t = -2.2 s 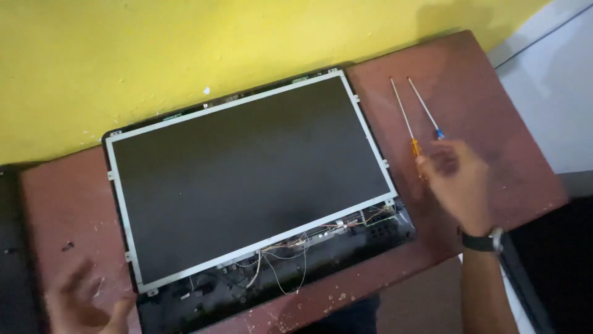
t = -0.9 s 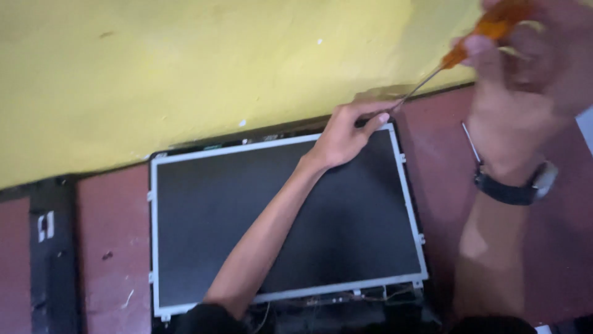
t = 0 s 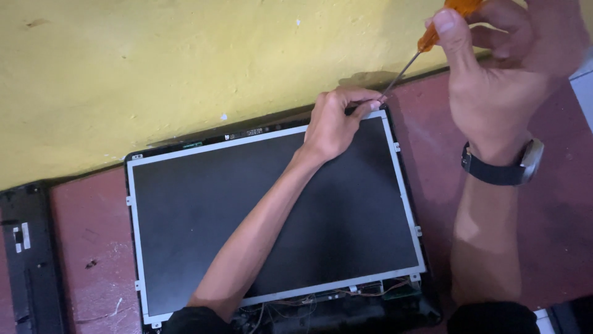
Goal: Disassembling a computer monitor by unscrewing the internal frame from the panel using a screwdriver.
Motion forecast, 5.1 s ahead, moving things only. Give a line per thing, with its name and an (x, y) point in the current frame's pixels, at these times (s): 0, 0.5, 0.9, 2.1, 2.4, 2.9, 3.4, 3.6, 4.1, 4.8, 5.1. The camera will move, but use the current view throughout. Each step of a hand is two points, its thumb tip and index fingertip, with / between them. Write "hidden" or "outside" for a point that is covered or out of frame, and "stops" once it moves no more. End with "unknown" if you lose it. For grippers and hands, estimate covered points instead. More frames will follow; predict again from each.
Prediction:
orange-handled screwdriver: (428, 41) (426, 55) (423, 53) (439, 54) (423, 42) (409, 51) (422, 49) (423, 47) (419, 48) (416, 50) (414, 50)
left hand: (379, 104)/(384, 96) (359, 110)/(379, 96) (354, 108)/(373, 97) (344, 133)/(312, 114) (347, 127)/(318, 109) (364, 102)/(377, 89) (354, 108)/(371, 94) (349, 113)/(369, 95) (350, 113)/(370, 94) (355, 114)/(371, 95) (356, 113)/(371, 96)
right hand: (442, 5)/outside (462, 9)/(485, 5) outside (449, 60)/(450, 51) (413, 32)/(415, 24) outside (469, 14)/outside outside outside outside outside

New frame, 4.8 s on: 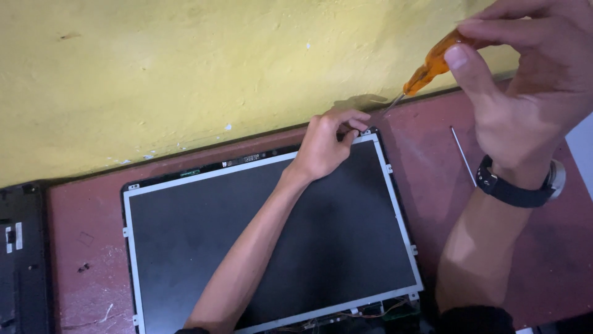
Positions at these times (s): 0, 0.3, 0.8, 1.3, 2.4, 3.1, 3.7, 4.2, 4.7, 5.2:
right hand: (452, 34)/(470, 30) (458, 35)/(461, 25) (464, 37)/(463, 25) (460, 43)/(462, 30) (465, 50)/(478, 28) (454, 42)/(465, 34) (439, 41)/(456, 38) (420, 49)/(452, 46) (428, 42)/(454, 36) (441, 44)/(470, 17)

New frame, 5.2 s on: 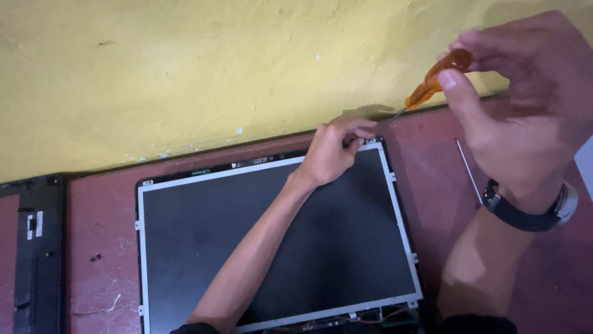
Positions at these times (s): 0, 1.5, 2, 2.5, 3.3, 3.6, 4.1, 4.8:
right hand: (443, 61)/(469, 38) (439, 58)/(442, 55) (421, 57)/(440, 58) (427, 56)/(446, 59) (435, 45)/(451, 46) (433, 51)/(446, 48) (431, 49)/(449, 50) (454, 47)/(457, 43)

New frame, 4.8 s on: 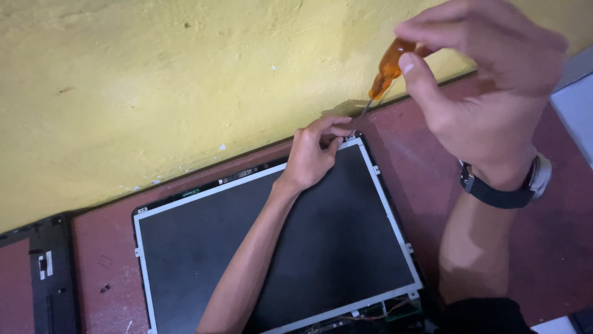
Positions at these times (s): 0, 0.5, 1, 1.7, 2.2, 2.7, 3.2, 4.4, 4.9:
right hand: (405, 38)/(405, 34) (406, 38)/(402, 33) (406, 39)/(403, 36) (382, 46)/(397, 45) (377, 54)/(395, 45) (389, 42)/(403, 38) (395, 42)/(407, 27) (379, 47)/(393, 40) (379, 57)/(396, 24)

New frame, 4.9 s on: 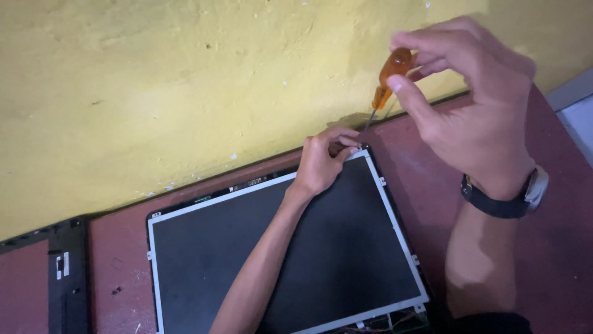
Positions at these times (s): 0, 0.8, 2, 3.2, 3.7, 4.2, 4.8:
orange-handled screwdriver: (381, 96) hidden (55, 194) (68, 197) (69, 197) (65, 199) (71, 191)
left hand: (356, 150)/(358, 135) (285, 233)/(290, 228) (230, 257)/(233, 253) (165, 204)/(170, 196) stops

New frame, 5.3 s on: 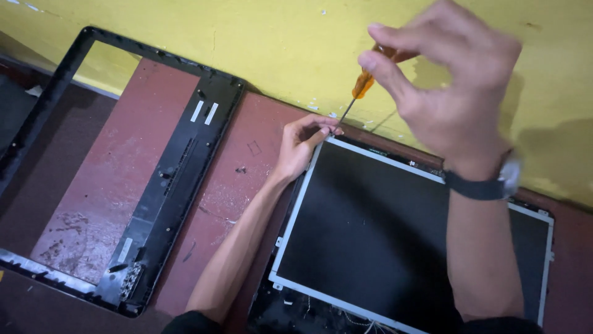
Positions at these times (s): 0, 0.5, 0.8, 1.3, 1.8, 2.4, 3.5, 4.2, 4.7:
orange-handled screwdriver: (362, 85) (374, 85) (377, 86) (365, 88) (373, 86) (375, 85) stops
left hand: (330, 128)/(337, 122) (328, 129)/(337, 123) (329, 130)/(338, 124) (326, 130)/(337, 125) (326, 132)/(336, 126) (326, 132)/(336, 127) (319, 130)/(335, 121) (319, 141)/(332, 124) (319, 140)/(330, 136)
right hand: (357, 48)/(378, 35) (375, 43)/(397, 30) (375, 50)/(402, 49) (363, 54)/(380, 49) (395, 46)/(397, 37) (386, 57)/(404, 29) (390, 51)/(398, 49) (391, 49)/(398, 43) (387, 50)/(399, 43)

